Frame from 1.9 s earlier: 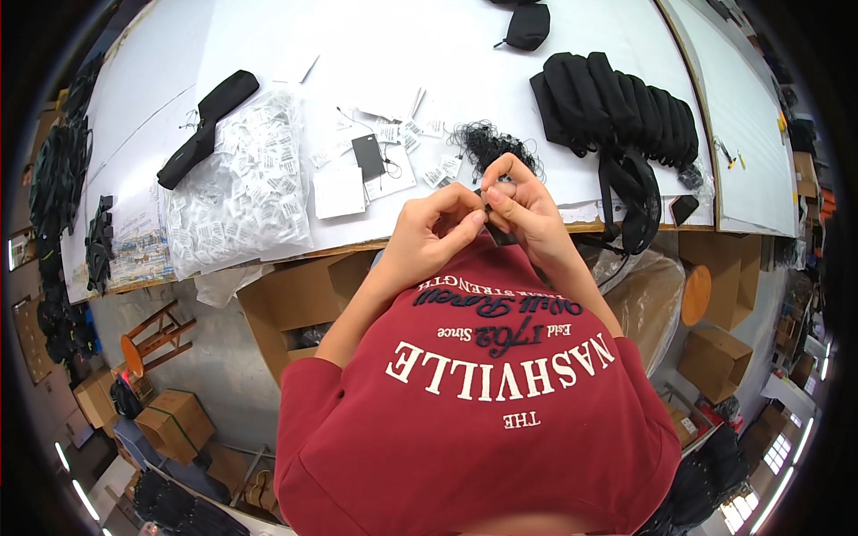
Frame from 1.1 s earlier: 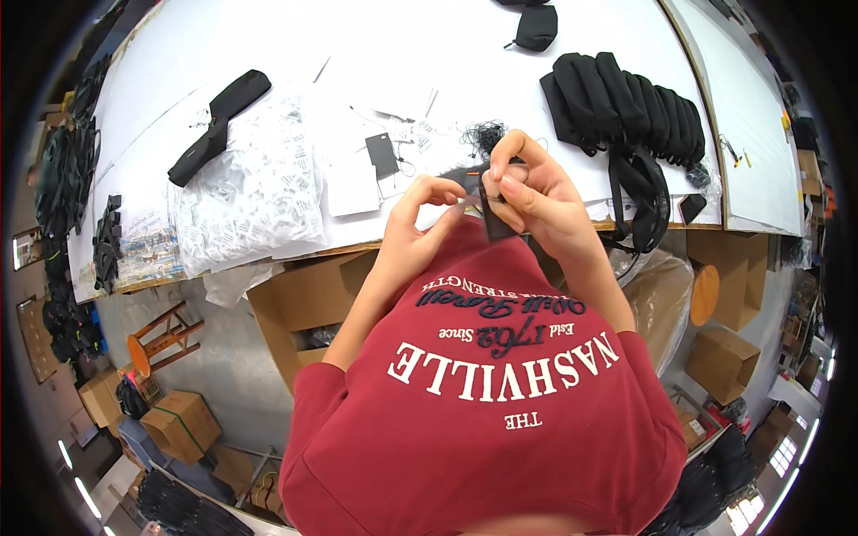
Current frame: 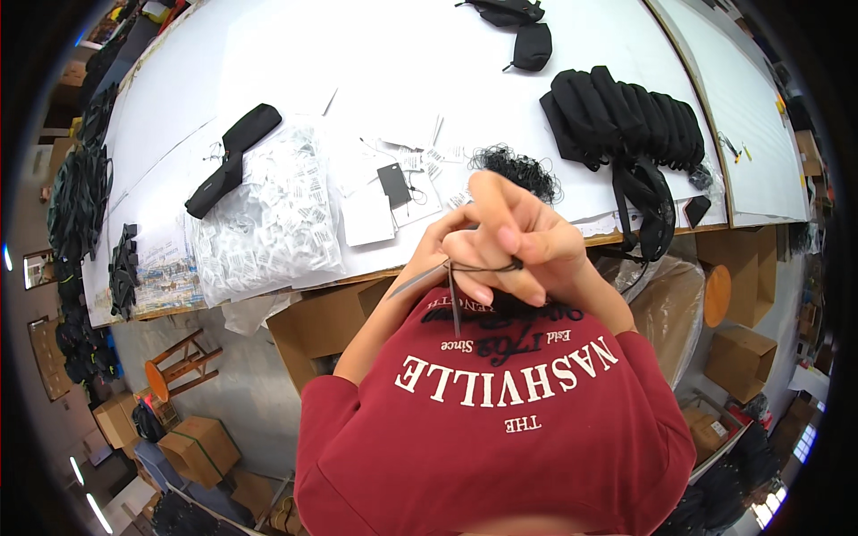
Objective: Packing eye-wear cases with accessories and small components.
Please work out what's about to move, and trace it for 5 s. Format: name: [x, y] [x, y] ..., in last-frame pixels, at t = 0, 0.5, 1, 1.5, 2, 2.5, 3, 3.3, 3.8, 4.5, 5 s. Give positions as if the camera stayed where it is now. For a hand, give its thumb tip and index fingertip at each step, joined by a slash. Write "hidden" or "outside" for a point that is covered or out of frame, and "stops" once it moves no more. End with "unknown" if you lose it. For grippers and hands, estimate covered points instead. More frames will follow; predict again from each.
black zippered eyewear pouch: [482, 221] [487, 238] [480, 197] [467, 198] [456, 190] [446, 189] [480, 215] [472, 210] [474, 240] [476, 277] [509, 221]
dark folded hang tag with cord: [440, 284] [518, 294] [496, 235] [504, 243] [493, 239] [543, 199] [624, 150] [630, 160] [704, 274] [711, 363] [518, 185]
left hand: [478, 238]/[485, 221] [474, 258]/[478, 244] [461, 218]/[460, 219] [447, 203]/[450, 204] [437, 202]/[434, 200] [425, 193]/[423, 200] [461, 219]/[449, 217] [455, 219]/[446, 212] [460, 249]/[456, 234] [467, 281]/[465, 270] [491, 233]/[494, 216]
right hand: [518, 234]/[513, 234] [632, 231]/[623, 228] [489, 248]/[492, 198] [494, 273]/[486, 238] [499, 249]/[493, 207] [544, 214]/[548, 198] [630, 168]/[612, 160] [631, 175]/[629, 167] [700, 276]/[698, 274] [703, 358]/[703, 368] [541, 195]/[545, 175]

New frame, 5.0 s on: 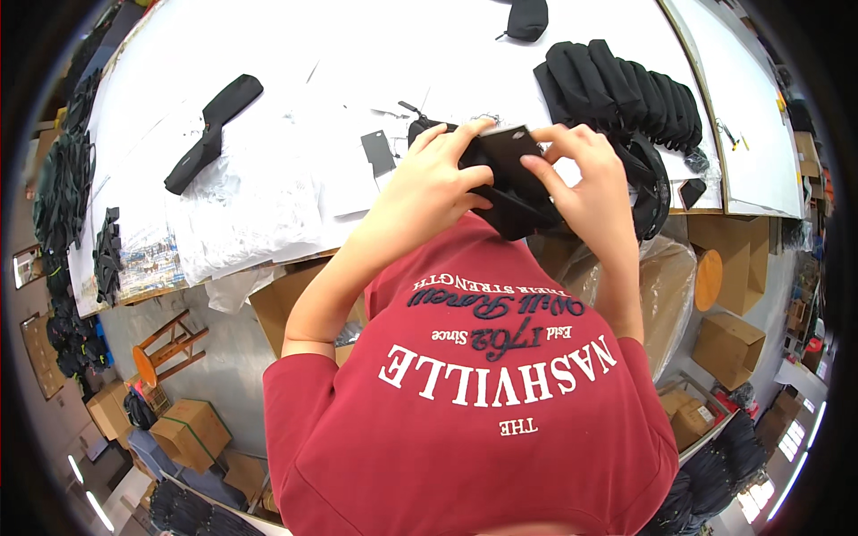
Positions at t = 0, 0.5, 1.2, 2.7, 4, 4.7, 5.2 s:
black zippered eyewear pouch: [499, 188] [493, 172] [480, 156] [474, 159] [413, 114] [383, 114] [396, 114]
left hand: [479, 200]/[483, 181] [405, 133]/[400, 126] [464, 163]/[455, 130] [465, 120]/[474, 108] [375, 75]/[402, 73] [331, 84]/[357, 72] [344, 85]/[363, 71]
right hand: [535, 161]/[538, 139] [513, 199]/[515, 173] [514, 185]/[513, 173] [525, 96]/[525, 73] [473, 173]/[474, 157] [473, 210]/[474, 211] [503, 171]/[503, 146]

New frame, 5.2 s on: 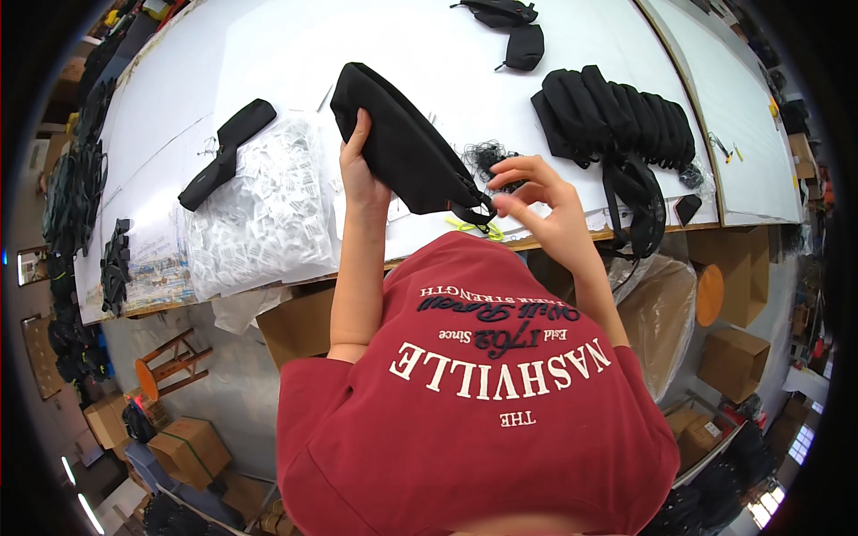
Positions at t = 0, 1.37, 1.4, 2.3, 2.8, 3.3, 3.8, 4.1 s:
black zippered eyewear pouch: [405, 142] [424, 153] [424, 152] [424, 162] [454, 182] [452, 189] [413, 158] [419, 161]
left hand: [357, 113]/[374, 101] [389, 118]/[414, 114] [390, 118]/[415, 114] [398, 112]/[426, 124] [437, 130]/[454, 129] [438, 133]/[450, 124] [389, 111]/[408, 130] [394, 111]/[415, 132]
right hand: [502, 194]/[503, 171] [478, 199]/[478, 193] [477, 201]/[477, 197] [462, 217]/[465, 213] [488, 162]/[488, 161] [488, 155]/[488, 155] [450, 221]/[452, 221] [451, 209]/[455, 207]

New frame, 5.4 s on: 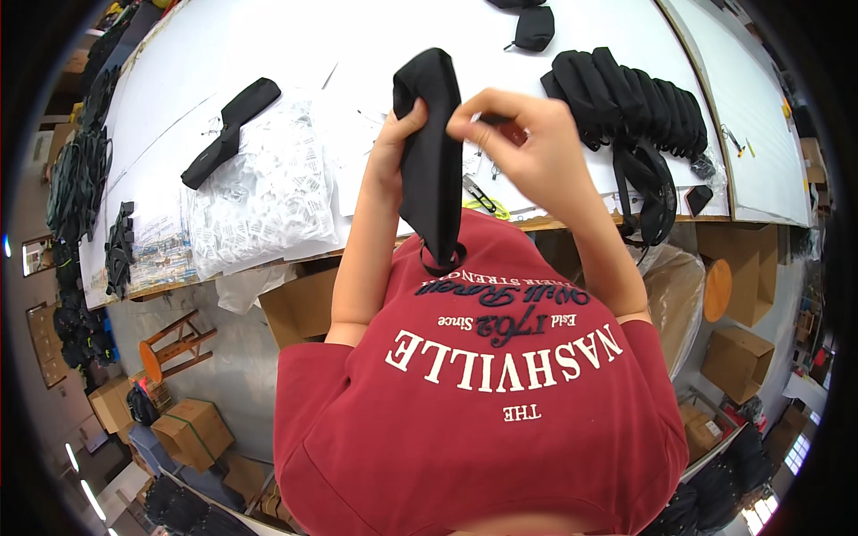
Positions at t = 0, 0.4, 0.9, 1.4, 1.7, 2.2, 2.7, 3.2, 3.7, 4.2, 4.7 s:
black zippered eyewear pouch: [430, 154] [408, 131] [451, 125] [474, 192] [477, 201] [655, 68] [633, 86] stops
dark folded hang tag with white inside: hidden hidden hidden hidden hidden [362, 192] [362, 189] [350, 187] [361, 176] [372, 178] [420, 164]
thin black tag cord: hidden hidden hidden hidden hidden hidden hidden [551, 157] [573, 135] [572, 152] [573, 137]
left hand: [416, 101]/[436, 91] [396, 83]/[401, 107] [411, 108]/[428, 104] [427, 186]/[421, 150] [412, 186]/[409, 172] [358, 183]/[317, 178] [360, 186]/[329, 174] [341, 180]/[330, 183] [351, 168]/[340, 163] [380, 162]/[369, 166] [433, 171]/[424, 158]
right hand: [460, 130]/[463, 127] [442, 206]/[446, 201] [473, 174]/[440, 139] [519, 213]/[510, 155] [531, 198]/[522, 180] [664, 101]/[671, 89] [579, 140]/[582, 134] [552, 156]/[559, 160] [577, 122]/[580, 126] [575, 147]/[584, 153] [596, 123]/[594, 130]

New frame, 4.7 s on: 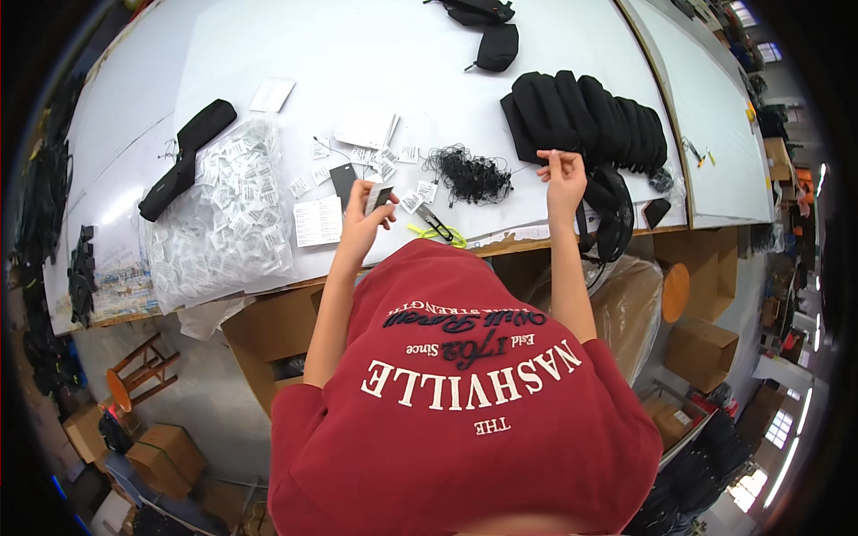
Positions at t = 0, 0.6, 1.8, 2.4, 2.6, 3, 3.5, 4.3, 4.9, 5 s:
dark folded hang tag with white inside: [377, 200] [409, 200] [420, 196] [414, 200] [424, 216] [430, 236] [460, 240] [546, 202] [536, 122] [539, 125]
thin black tag cord: [531, 165] [483, 168] [455, 183] [445, 195] [448, 199] [455, 215] [491, 224] [554, 177] hidden hidden
left hand: [390, 206]/[380, 192] [430, 204]/[427, 179] [443, 205]/[446, 180] [432, 204]/[424, 175] [436, 214]/[431, 198] [443, 234]/[441, 223] [469, 239]/[472, 228] [531, 173]/[540, 182] [516, 78]/[515, 84] [514, 60]/[497, 45]
right hand: [554, 151]/[552, 158] [494, 167]/[492, 151] [461, 190]/[461, 182] [453, 199]/[454, 202] [453, 205]/[457, 206] [457, 225]/[457, 227] [492, 228]/[497, 223] [557, 180]/[559, 178] [550, 121]/[546, 134] [550, 123]/[547, 134]

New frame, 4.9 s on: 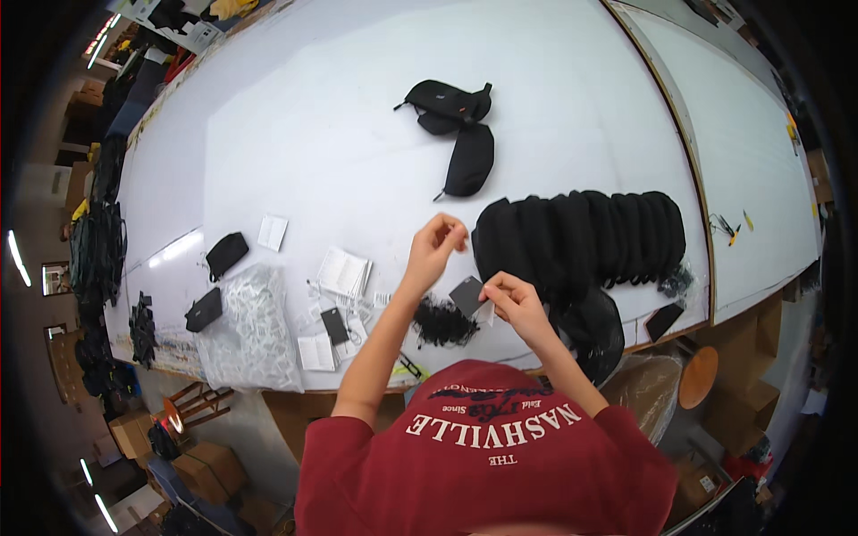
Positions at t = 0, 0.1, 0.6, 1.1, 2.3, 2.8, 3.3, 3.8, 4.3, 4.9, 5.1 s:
dark folded hang tag with white inside: [468, 296] [478, 291] [496, 305] [497, 326] [443, 346] [466, 324] [472, 327] [471, 332] [480, 378] hidden hidden
black zippered eyewear pouch: [469, 159] [469, 159] [466, 155] [420, 330] [443, 428] [443, 428] [443, 428] [443, 428] [443, 428] hidden hidden
black eyewear pouch with logo: [442, 99] [442, 99] [443, 104] [409, 245] [425, 310] [425, 310] [425, 310] [425, 310] [434, 331] [448, 388] [452, 408]
black eyewear pouch with loop: [440, 123] [440, 123] [479, 107] [455, 249] [451, 312] stops
left hand: [462, 228]/[463, 232] [477, 182]/[461, 162] [460, 143]/[458, 123] [421, 286]/[421, 268] [412, 333]/[410, 329] [451, 345]/[450, 342] [457, 339]/[456, 336] [455, 341]/[454, 339] [473, 388]/[469, 385] [437, 382]/[439, 368] [438, 397]/[445, 393]
right hand: [486, 290]/[483, 302] [495, 282]/[491, 296] [514, 297]/[510, 308] [514, 321]/[509, 329] [451, 343]/[449, 335] [472, 340]/[468, 334] [472, 340]/[469, 342] [471, 342]/[468, 343] [450, 336]/[458, 318] [471, 386]/[471, 373] [482, 406]/[480, 393]

